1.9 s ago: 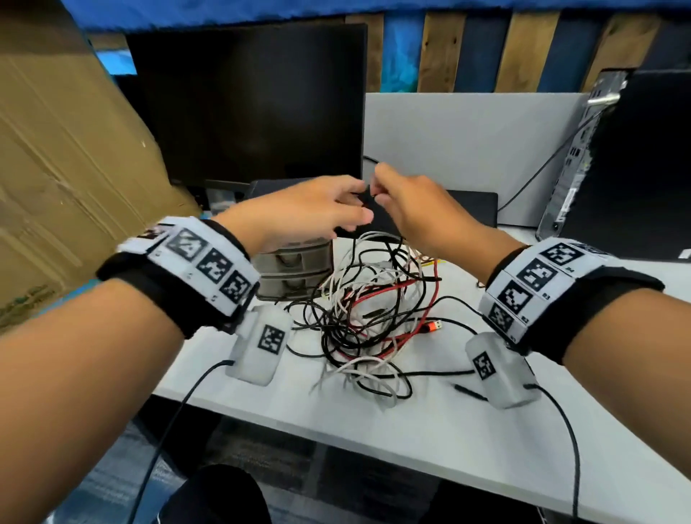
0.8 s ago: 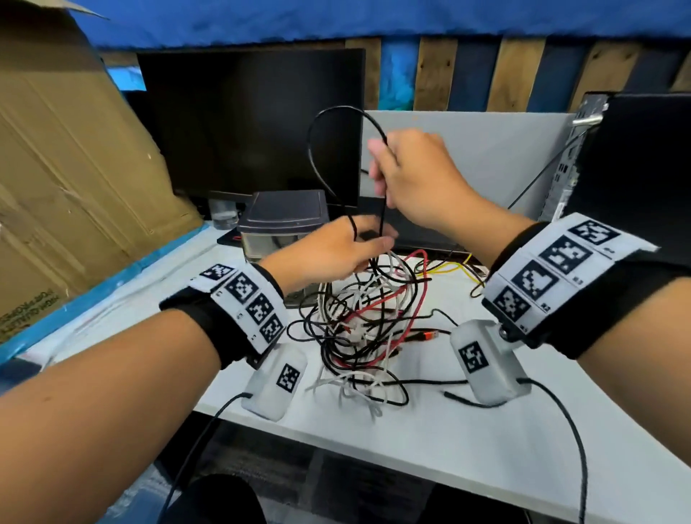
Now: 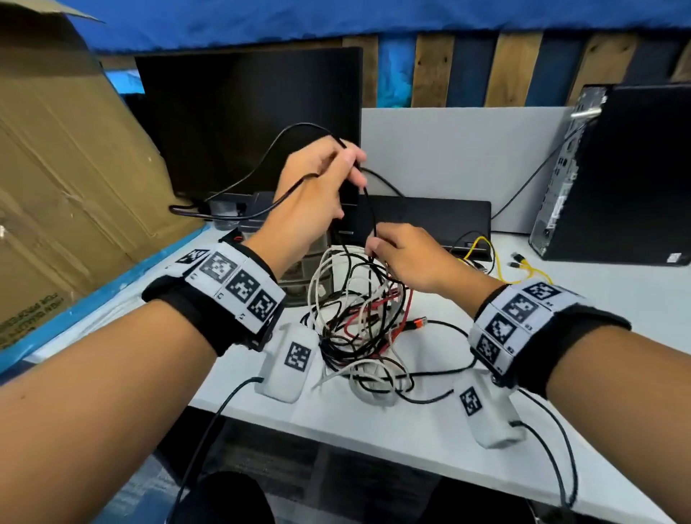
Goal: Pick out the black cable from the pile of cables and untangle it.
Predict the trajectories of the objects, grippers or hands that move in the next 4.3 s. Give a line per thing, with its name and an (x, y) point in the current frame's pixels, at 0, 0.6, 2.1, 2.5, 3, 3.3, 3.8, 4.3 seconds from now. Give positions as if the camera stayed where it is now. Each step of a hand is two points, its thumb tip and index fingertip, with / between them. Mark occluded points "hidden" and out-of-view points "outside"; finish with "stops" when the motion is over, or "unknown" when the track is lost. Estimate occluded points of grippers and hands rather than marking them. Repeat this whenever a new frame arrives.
thin black USB cable: (297, 126) (278, 54) (384, 191) (326, 232) (342, 95) (379, 145) (393, 186) (367, 161)
left hand: (347, 153)/(361, 161) (391, 251)/(400, 268) (346, 172)/(365, 187) (325, 70)/(357, 100) (258, 110)/(307, 126) (360, 167)/(398, 220) (370, 285)/(350, 252) (326, 169)/(326, 180)
right hand: (371, 241)/(372, 257) (367, 95)/(362, 100) (431, 206)/(428, 221) (308, 287)/(310, 288) (383, 131)/(365, 174) (407, 139)/(400, 140) (430, 149)/(416, 163) (381, 197)/(384, 201)

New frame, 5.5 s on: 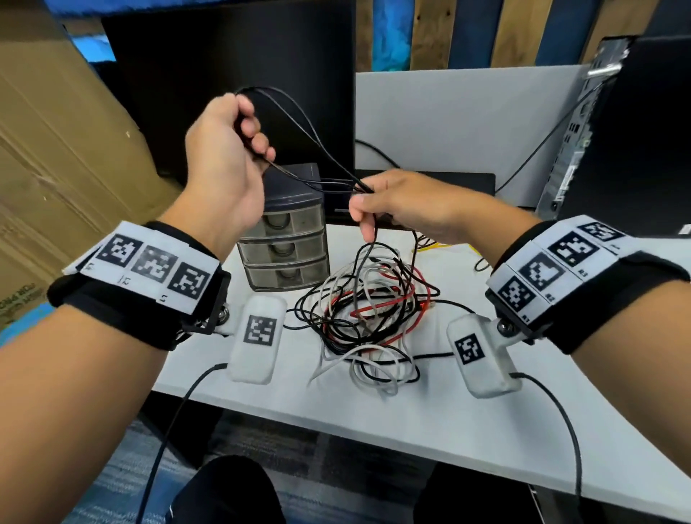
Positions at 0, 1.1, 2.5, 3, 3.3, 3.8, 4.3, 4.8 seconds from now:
thin black USB cable: (313, 140) (428, 243) (427, 260) stops
tangle of red, white and black cables: (369, 311) (374, 314) (363, 319) (358, 323) (360, 318) (374, 322) (370, 318) (362, 317)
left hand: (238, 109)/(250, 112) (356, 295)/(368, 294) (360, 275)/(360, 273) (326, 334)/(334, 334) (333, 343)/(335, 340) (364, 338)/(361, 333) (356, 300)/(350, 305) (341, 295)/(343, 296)
right hand: (355, 204)/(356, 219) (453, 276)/(448, 266) (394, 284)/(389, 292) (386, 345)/(379, 332) (387, 339)/(377, 328) (379, 321)/(377, 321) (398, 324)/(395, 315) (397, 345)/(395, 334)

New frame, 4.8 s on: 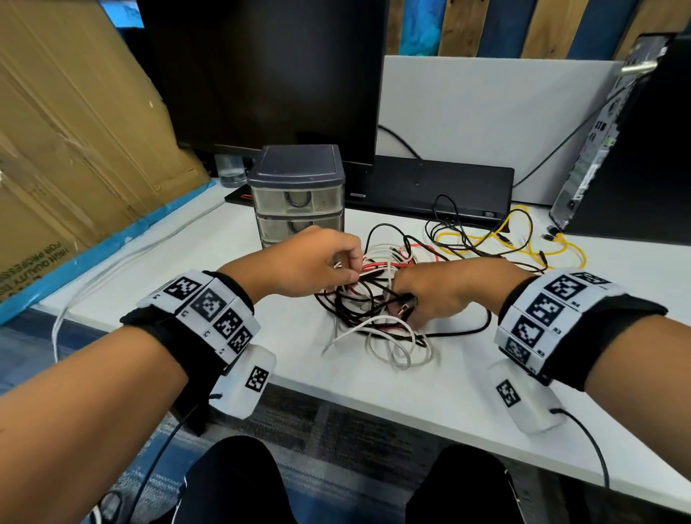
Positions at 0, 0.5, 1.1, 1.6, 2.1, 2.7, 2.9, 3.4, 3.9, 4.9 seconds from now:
black USB cable: hidden (367, 277) (368, 282) (351, 228) (326, 182) (372, 209) (380, 188) (407, 140) (409, 112) (379, 164)
left hand: (357, 274)/(359, 275) (334, 292)/(342, 291) (344, 280)/(334, 277) (337, 226)/(324, 244) (303, 174)/(316, 197) (297, 241)/(330, 253) (341, 224)/(347, 223) (362, 200)/(360, 228) (366, 89)/(370, 128) (379, 144)/(377, 127)
right hand: (407, 327)/(407, 316) (399, 296)/(397, 292) (409, 309)/(394, 287) (419, 320)/(406, 315) (406, 208)/(399, 215) (394, 193)/(392, 204) (406, 166)/(411, 179) (445, 133)/(443, 145) (425, 186)/(421, 201) (361, 185)/(360, 181)

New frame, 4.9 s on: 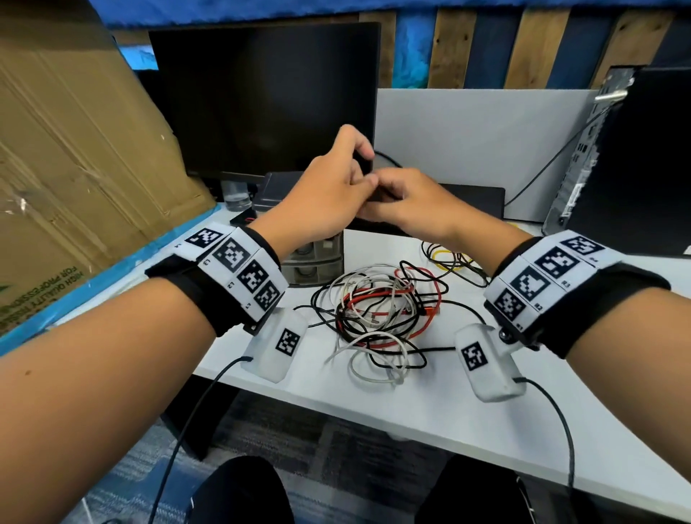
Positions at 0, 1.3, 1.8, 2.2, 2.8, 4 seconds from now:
black USB cable: (373, 189) (349, 235) (353, 219) (371, 199) (353, 175) (319, 170)
left hand: (372, 171)/(370, 156) (345, 205)/(356, 215) (296, 107)/(319, 113) (358, 211)/(362, 195) (354, 174)/(365, 204) (329, 151)/(350, 169)
right hand: (356, 208)/(356, 205) (368, 232)/(362, 235) (363, 278)/(371, 282) (381, 158)/(373, 180) (374, 207)/(363, 203) (363, 276)/(361, 279)

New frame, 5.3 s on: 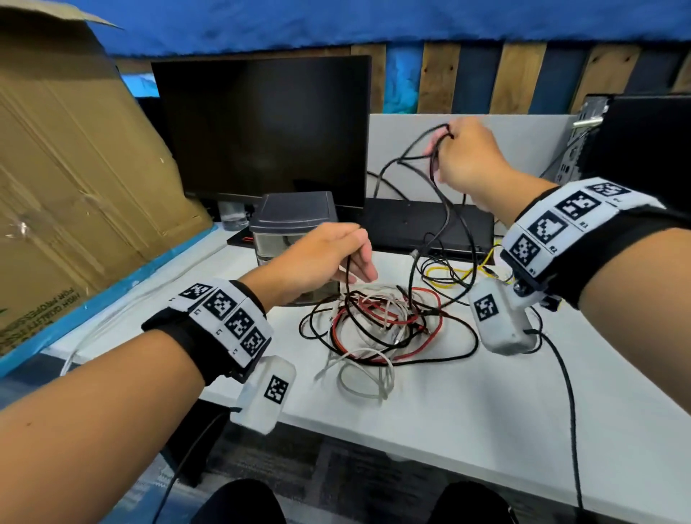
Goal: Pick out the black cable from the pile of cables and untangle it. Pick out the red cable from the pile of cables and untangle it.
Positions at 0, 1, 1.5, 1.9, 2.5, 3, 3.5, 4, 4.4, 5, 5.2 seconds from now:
black USB cable: (430, 178) (407, 196) (398, 208) (424, 168) (425, 184) (409, 152) (386, 202) (401, 183) (462, 145) (459, 279) (452, 269)
left hand: (362, 236)/(369, 261) (339, 181)/(352, 190) (334, 116)/(347, 127) (316, 59)/(324, 73) (382, 173)/(386, 168) (367, 191)/(371, 196) (316, 138)/(336, 119) (326, 145)/(324, 117) (381, 271)/(390, 264) (359, 329)/(370, 316) (358, 331)/(369, 315)
right hand: (447, 141)/(426, 155) (490, 218)/(486, 225) (412, 187)/(421, 186) (457, 179)/(457, 185) (450, 151)/(441, 146) (441, 67)/(415, 74) (356, 163)/(349, 171) (389, 135)/(383, 158) (495, 91)/(487, 97) (443, 287)/(435, 274) (453, 304)/(453, 297)

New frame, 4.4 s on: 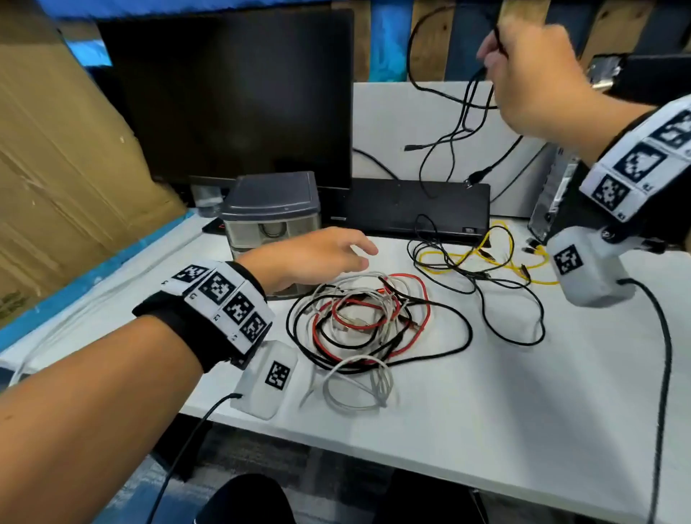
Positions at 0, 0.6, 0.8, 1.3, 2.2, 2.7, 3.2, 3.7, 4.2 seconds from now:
black USB cable: (459, 113) (456, 265) (447, 255) stops
tangle of red, white and black cables: (365, 326) (365, 326) (365, 326) (365, 326) (365, 326) (352, 333) (351, 334) (363, 328) (364, 330)
left hand: (370, 261)/(380, 253) (347, 325)/(359, 309) (346, 327)/(359, 308) (329, 312)/(354, 307) (331, 316)/(356, 306) (312, 319)/(303, 316) (295, 300)/(296, 281) (299, 247)/(311, 261) (325, 274)/(333, 286)
right hand: (500, 45)/(489, 55) (438, 275)/(429, 261) (449, 292)/(448, 284) (484, 289)/(481, 284) (413, 272)/(406, 279) (403, 348)/(395, 343) (408, 360)/(395, 362) (435, 274)/(426, 283) (421, 295)/(413, 294)

